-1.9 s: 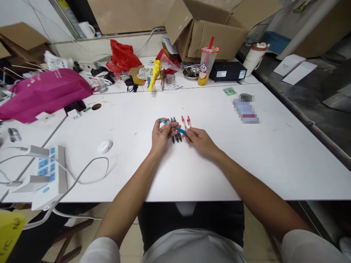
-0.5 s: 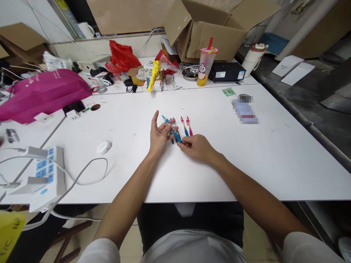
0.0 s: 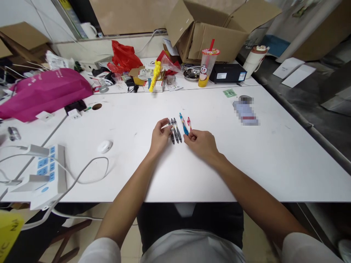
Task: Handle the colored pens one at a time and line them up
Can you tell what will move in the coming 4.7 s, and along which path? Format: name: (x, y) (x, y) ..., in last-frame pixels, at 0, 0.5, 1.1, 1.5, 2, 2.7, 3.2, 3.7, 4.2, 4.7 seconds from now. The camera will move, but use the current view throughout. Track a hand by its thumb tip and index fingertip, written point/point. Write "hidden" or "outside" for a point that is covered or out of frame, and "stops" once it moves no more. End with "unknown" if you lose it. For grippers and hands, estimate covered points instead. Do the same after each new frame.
black pen: (178, 130) (178, 130) (177, 129) (180, 123) (173, 126) (176, 127) (176, 127) (176, 127) (164, 124) (168, 126)
left hand: (171, 126)/(169, 120) (173, 130)/(176, 126) (176, 136)/(178, 124) (177, 133)/(176, 124) (171, 121)/(169, 122) (173, 121)/(170, 124) (172, 120)/(170, 125) (170, 120)/(174, 127) (156, 118)/(158, 123) (163, 118)/(163, 123)
right hand: (185, 137)/(191, 143) (184, 139)/(191, 146) (180, 140)/(174, 135) (188, 131)/(182, 125) (186, 129)/(182, 135) (185, 132)/(185, 128) (185, 132)/(184, 126) (186, 132)/(185, 130) (195, 124)/(192, 125) (187, 129)/(187, 130)

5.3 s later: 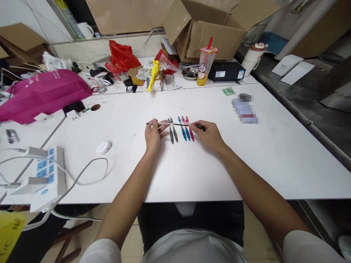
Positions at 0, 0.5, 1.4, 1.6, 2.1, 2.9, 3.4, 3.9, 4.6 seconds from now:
black pen: (163, 124) (166, 126) (174, 127) (174, 128) (173, 127) (172, 128) (172, 128) (173, 131) (175, 130)
left hand: (156, 117)/(157, 122) (162, 118)/(163, 123) (169, 120)/(168, 124) (173, 121)/(172, 125) (168, 120)/(166, 123) (171, 121)/(168, 124) (172, 122)/(169, 123) (172, 122)/(164, 116) (171, 122)/(163, 114)
right hand: (190, 126)/(190, 130) (191, 125)/(187, 128) (186, 133)/(184, 129) (184, 132)/(183, 132) (186, 131)/(186, 136) (185, 131)/(186, 138) (182, 135)/(182, 139) (189, 127)/(183, 133) (178, 146)/(171, 137)

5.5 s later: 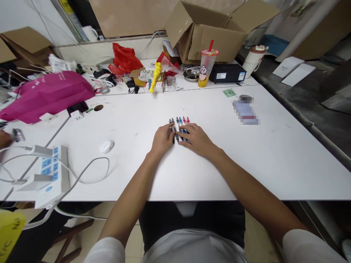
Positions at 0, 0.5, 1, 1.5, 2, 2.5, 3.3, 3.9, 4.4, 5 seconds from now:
black pen: (175, 130) (175, 127) (174, 123) (176, 129) (175, 126) (175, 125) (162, 121) (167, 123) stops
left hand: (173, 133)/(175, 124) (172, 133)/(174, 123) (169, 123)/(172, 123) (170, 120)/(170, 124) (169, 119)/(168, 123) (172, 120)/(169, 123) (155, 116)/(155, 121) (164, 117)/(162, 121) (158, 115)/(157, 120) (159, 116)/(159, 120)
right hand: (180, 142)/(175, 135) (178, 136)/(174, 133) (188, 129)/(184, 127) (183, 133)/(181, 132) (186, 129)/(185, 123) (185, 130)/(183, 127) (197, 124)/(200, 123) (189, 126)/(190, 131) (192, 125)/(192, 126) (194, 125)/(193, 125)

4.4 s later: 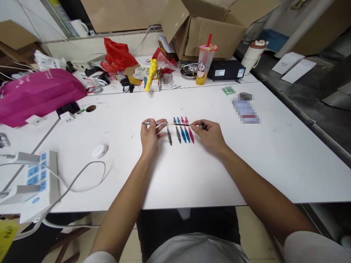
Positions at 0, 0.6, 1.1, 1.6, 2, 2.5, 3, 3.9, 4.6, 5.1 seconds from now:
black pen: (161, 123) (163, 125) (172, 128) (171, 127) (172, 128) (178, 132) (174, 130) (173, 130) (173, 131) (172, 136)
left hand: (155, 117)/(154, 122) (156, 118)/(155, 122) (166, 120)/(164, 125) (164, 120)/(162, 124) (165, 120)/(163, 125) (174, 124)/(172, 127) (169, 123)/(167, 126) (170, 123)/(168, 126) (171, 124)/(168, 126) (168, 123)/(162, 120)
right hand: (191, 127)/(191, 128) (193, 127)/(192, 127) (188, 130)/(188, 128) (190, 130)/(188, 128) (188, 133)/(186, 131) (184, 135)/(184, 133) (185, 134)/(185, 134) (185, 134)/(186, 140) (182, 136)/(183, 143) (186, 132)/(185, 136)

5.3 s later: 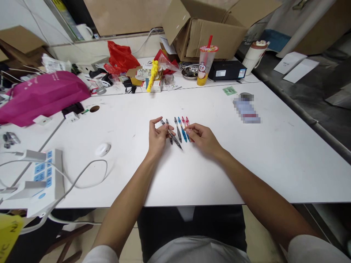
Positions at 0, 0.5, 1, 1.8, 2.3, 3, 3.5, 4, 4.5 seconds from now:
black pen: (169, 131) (169, 131) (169, 131) (162, 129) (164, 126) (176, 130) stops
left hand: (169, 123)/(163, 120) (170, 124)/(163, 118) (167, 124)/(165, 119) (164, 134)/(163, 130) (170, 127)/(168, 126) (169, 121)/(167, 123) (169, 120)/(167, 125) (169, 121)/(168, 125) (167, 123)/(163, 125)
right hand: (186, 130)/(185, 134) (184, 136)/(183, 138) (177, 147)/(171, 142) (176, 143)/(172, 141) (176, 139)/(174, 133) (182, 134)/(182, 134) (185, 130)/(186, 123) (185, 132)/(183, 125) (185, 133)/(181, 129)

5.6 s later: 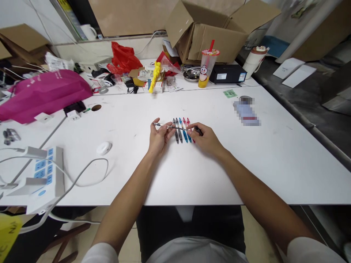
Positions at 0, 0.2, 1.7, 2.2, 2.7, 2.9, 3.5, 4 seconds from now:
black pen: (170, 127) (171, 126) (170, 125) (173, 126) (177, 128) (174, 126) (168, 123) (173, 126)
left hand: (167, 125)/(159, 119) (168, 125)/(161, 119) (168, 123)/(165, 123) (170, 123)/(167, 123) (175, 125)/(171, 125) (172, 123)/(168, 123) (163, 120)/(159, 120) (170, 122)/(166, 123)
right hand: (189, 131)/(188, 131) (189, 130)/(189, 132) (195, 125)/(194, 129) (189, 132)/(188, 130) (187, 132)/(186, 131) (188, 132)/(187, 129) (190, 130)/(190, 128) (187, 133)/(187, 129)

